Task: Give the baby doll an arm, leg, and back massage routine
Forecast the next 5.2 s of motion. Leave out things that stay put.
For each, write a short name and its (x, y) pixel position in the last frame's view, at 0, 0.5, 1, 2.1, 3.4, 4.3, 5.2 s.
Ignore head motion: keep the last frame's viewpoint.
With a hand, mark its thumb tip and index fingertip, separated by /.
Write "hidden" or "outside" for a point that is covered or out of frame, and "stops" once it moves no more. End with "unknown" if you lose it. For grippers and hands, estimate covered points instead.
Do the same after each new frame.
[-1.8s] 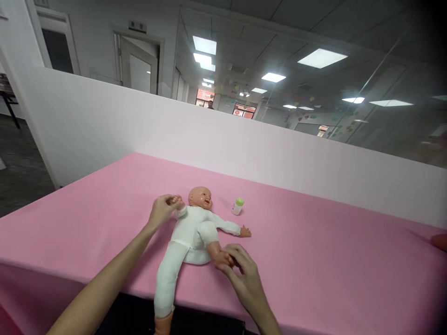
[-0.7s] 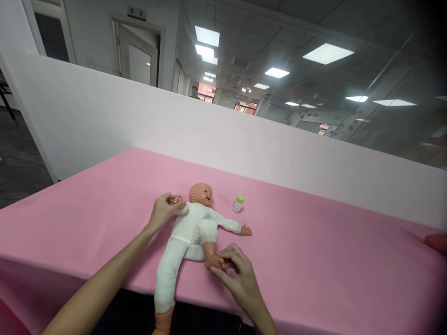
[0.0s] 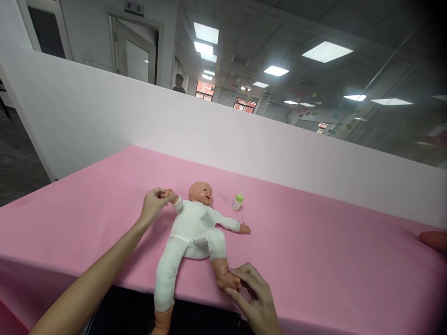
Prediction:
left hand: (175, 195)/(169, 198) (184, 204)/(178, 205) (156, 194)/(152, 199) (153, 199)/(147, 204) (160, 195)/(155, 200) (152, 198)/(148, 201) (169, 196)/(164, 197)
right hand: (228, 285)/(227, 272) (211, 262)/(212, 253) (223, 333)/(221, 310) outside/(223, 324) (222, 325)/(224, 305) outside/(226, 318) (210, 285)/(214, 274)

